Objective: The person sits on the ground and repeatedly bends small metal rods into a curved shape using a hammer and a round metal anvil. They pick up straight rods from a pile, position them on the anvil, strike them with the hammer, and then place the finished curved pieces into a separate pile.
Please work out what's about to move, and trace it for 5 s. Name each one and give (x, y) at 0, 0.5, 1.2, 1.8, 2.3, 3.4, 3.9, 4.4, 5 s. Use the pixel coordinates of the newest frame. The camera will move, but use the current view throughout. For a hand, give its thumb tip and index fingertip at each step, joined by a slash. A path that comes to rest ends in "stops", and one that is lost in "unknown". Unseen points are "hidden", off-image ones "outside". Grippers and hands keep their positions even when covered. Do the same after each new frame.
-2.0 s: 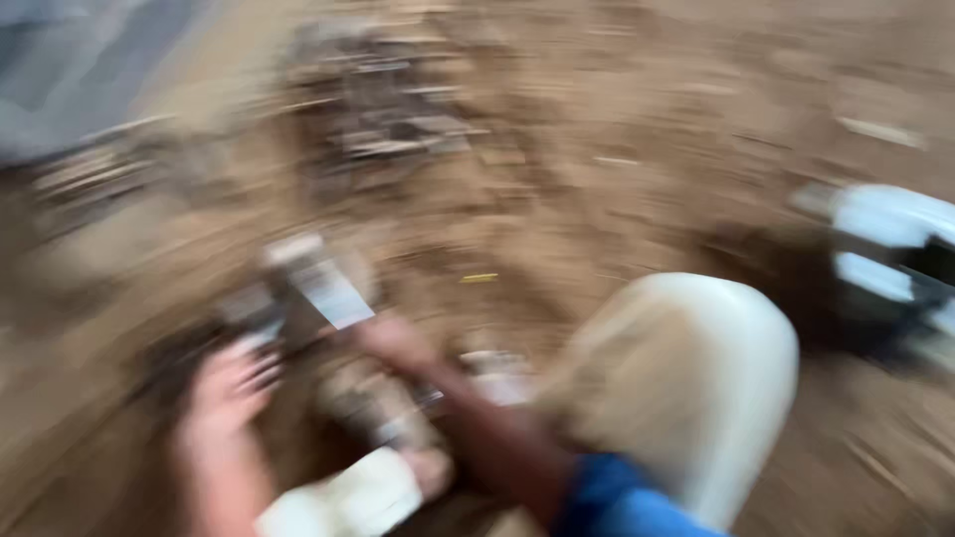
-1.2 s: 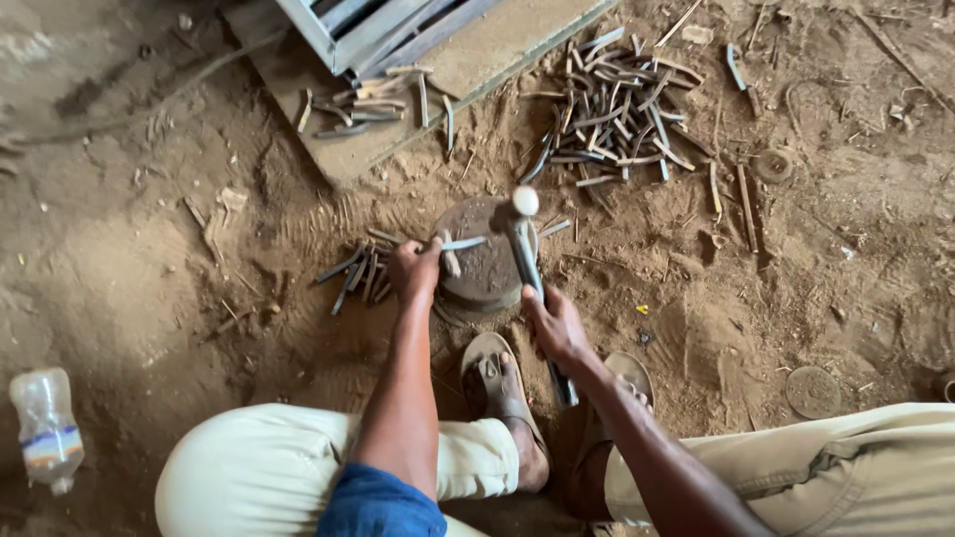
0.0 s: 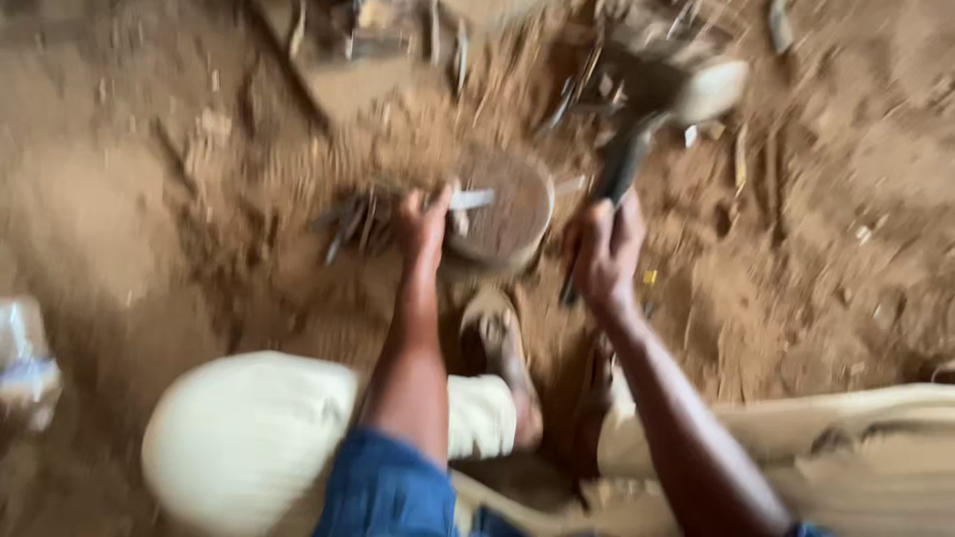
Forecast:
metal-handled hammer: (624, 164) (577, 188) (531, 237) (538, 233) (547, 226) (545, 208) (539, 240) (619, 206) (542, 246)
short bluish metal rod: (467, 200) (465, 199) (461, 196) (479, 213) (490, 219) (474, 194) stops
left hand: (447, 188)/(432, 199) (446, 188)/(427, 201) (440, 186)/(436, 201) (468, 228)/(473, 246) (476, 233)/(487, 256) (460, 184)/(449, 191) (449, 187)/(440, 203) (454, 194)/(447, 209) (448, 184)/(443, 201)
right hand: (599, 208)/(587, 214) (564, 221)/(560, 242) (529, 253)/(536, 266) (536, 248)/(536, 268) (547, 247)/(552, 266) (537, 234)/(541, 257) (536, 254)/(539, 274) (565, 231)/(550, 241) (541, 264)/(550, 281)

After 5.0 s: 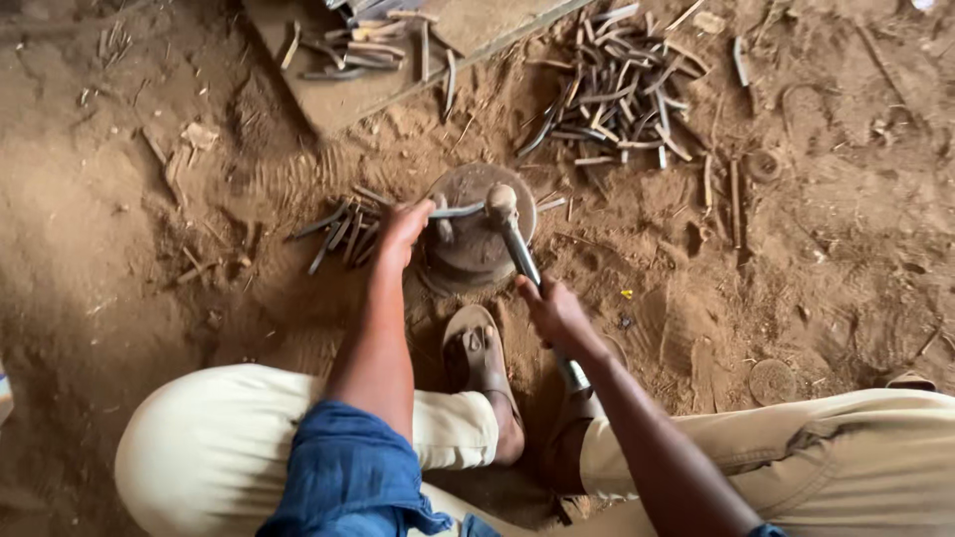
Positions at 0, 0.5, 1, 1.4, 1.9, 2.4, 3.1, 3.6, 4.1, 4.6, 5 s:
metal-handled hammer: (525, 264) (527, 259) (517, 264) (518, 315) (509, 345) (511, 275) (515, 253) (542, 209) (580, 187) (511, 260) (524, 261)
short bluish metal rod: (455, 212) (378, 166) hidden hidden hidden hidden (369, 206) stops
short gray metal rod: (424, 51) (424, 51) (424, 51) (424, 51) (423, 60) (433, 155) (452, 212) stops
left hand: (435, 200)/(430, 216) (362, 176)/(371, 206) (371, 192)/(359, 197) (412, 118)/(388, 110) (406, 103)/(401, 105) (409, 168)/(399, 166) (427, 204)/(416, 210) (442, 200)/(440, 216) (444, 195)/(435, 216) (447, 191)/(431, 212) (442, 200)/(434, 221)
right hand: (524, 281)/(532, 298) (519, 273)/(527, 290) (513, 280)/(521, 297) (516, 336)/(529, 339) (512, 361)/(524, 358) (507, 290)/(513, 303) (511, 271)/(519, 280) (533, 251)/(537, 240) (566, 225)/(560, 229) (514, 278)/(522, 288) (527, 274)/(517, 293)

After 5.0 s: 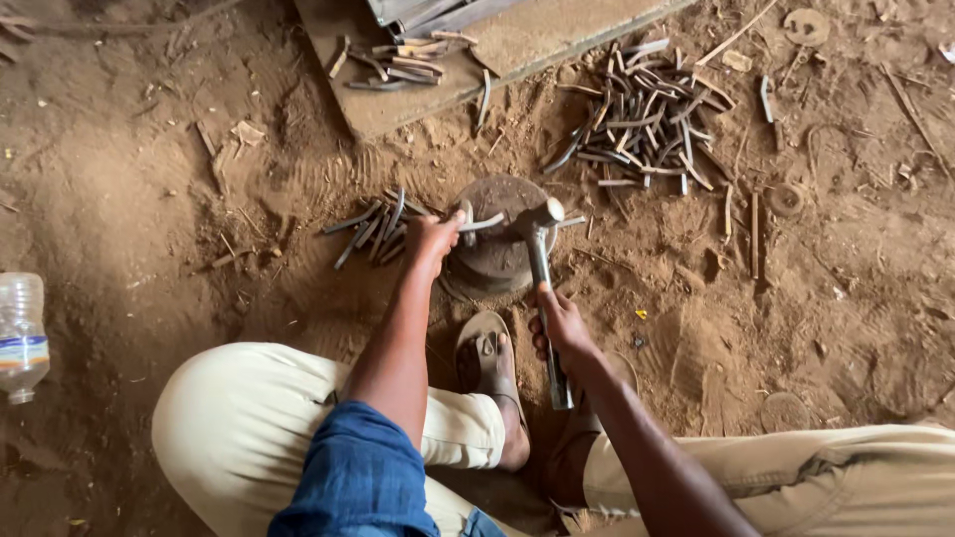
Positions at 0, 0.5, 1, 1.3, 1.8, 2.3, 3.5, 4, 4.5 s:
metal-handled hammer: (542, 276) (571, 266) (566, 265) (582, 248) (545, 267) (550, 270) (525, 261) (549, 264) (558, 251)
short gray metal rod: (479, 224) (500, 258) (498, 256) (498, 255) (494, 253) (480, 222) (481, 223) (484, 220) (485, 214)
left hand: (466, 211)/(457, 230) (505, 273)/(513, 285) (507, 270)/(516, 287) (507, 274)/(516, 288) (500, 270)/(496, 276) (465, 211)/(456, 216) (467, 208)/(460, 220) (472, 209)/(453, 230) (467, 206)/(461, 214)
right hand: (544, 289)/(532, 308) (569, 276)/(560, 291) (558, 281)/(559, 294) (563, 281)/(561, 284) (541, 287)/(555, 305) (548, 288)/(549, 304) (540, 262)/(545, 275) (543, 278)/(550, 297) (557, 266)/(553, 286)

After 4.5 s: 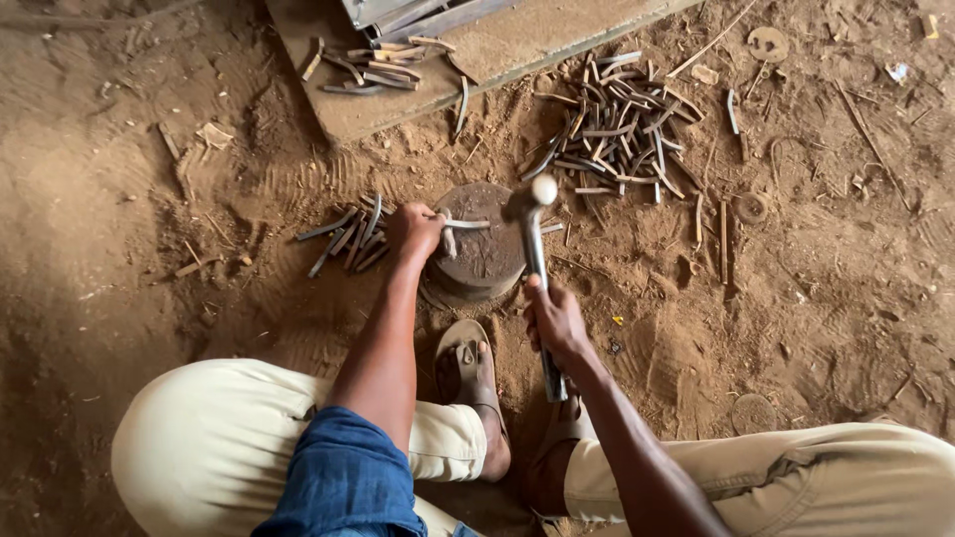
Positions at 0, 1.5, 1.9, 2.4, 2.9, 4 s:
short gray metal rod: (463, 224) (492, 258) (492, 256) (492, 256) (494, 255) (479, 261)
left hand: (444, 214)/(438, 223) (484, 268)/(492, 301) (492, 267)/(498, 296) (492, 270)/(491, 295) (492, 267)/(491, 288) (468, 270)/(486, 288)

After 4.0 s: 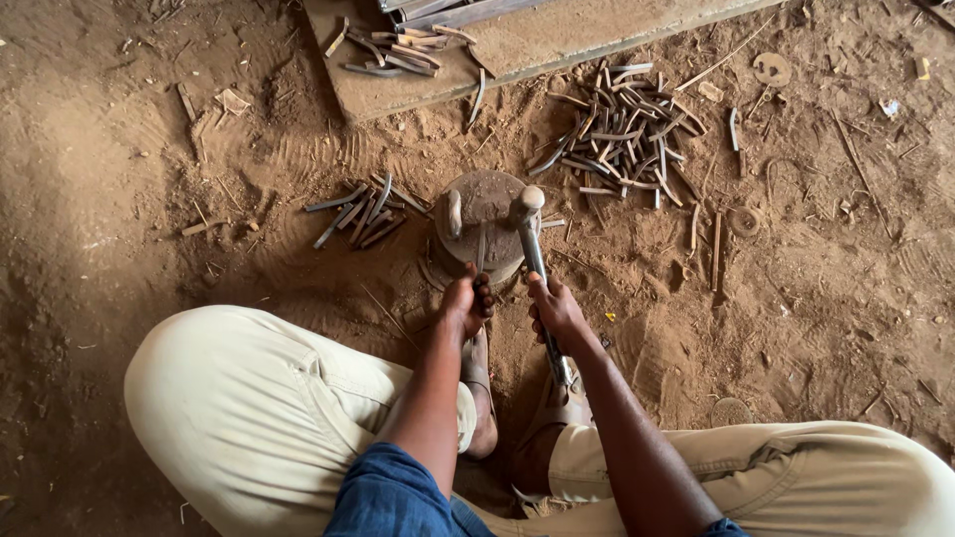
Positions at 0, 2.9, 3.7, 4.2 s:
metal-handled hammer: (536, 264) (536, 258) (523, 279) (520, 283)
short gray metal rod: (480, 251) hidden (383, 189) (378, 219)
right hand: (533, 276)/(532, 298) (542, 263)/(544, 285) (519, 293)/(520, 311) (515, 299)/(520, 317)

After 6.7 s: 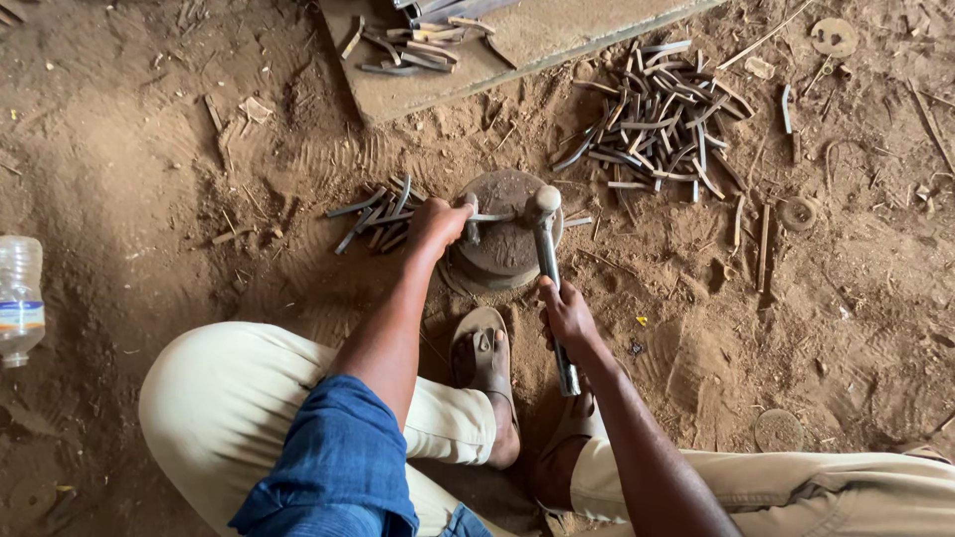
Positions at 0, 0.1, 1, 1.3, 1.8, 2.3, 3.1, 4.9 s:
metal-handled hammer: (549, 265) (549, 267) (602, 219) (548, 249) (558, 269) stops
bent gray metal rod: (489, 218) (489, 218) (495, 220) (495, 221) (490, 220) (511, 251) (512, 249) (495, 225)
left hand: (472, 209)/(456, 230) (473, 207)/(459, 227) (480, 198)/(466, 219) (480, 192)/(464, 204) (472, 200)/(467, 226) (502, 260)/(513, 293) (509, 262)/(513, 289) (492, 245)/(493, 260)
right hand: (545, 279)/(542, 301) (546, 280)/(542, 302) (582, 258)/(574, 267) (541, 272)/(541, 285) (551, 282)/(550, 298) (547, 281)/(548, 304) (549, 278)/(548, 297) (552, 287)/(554, 308)

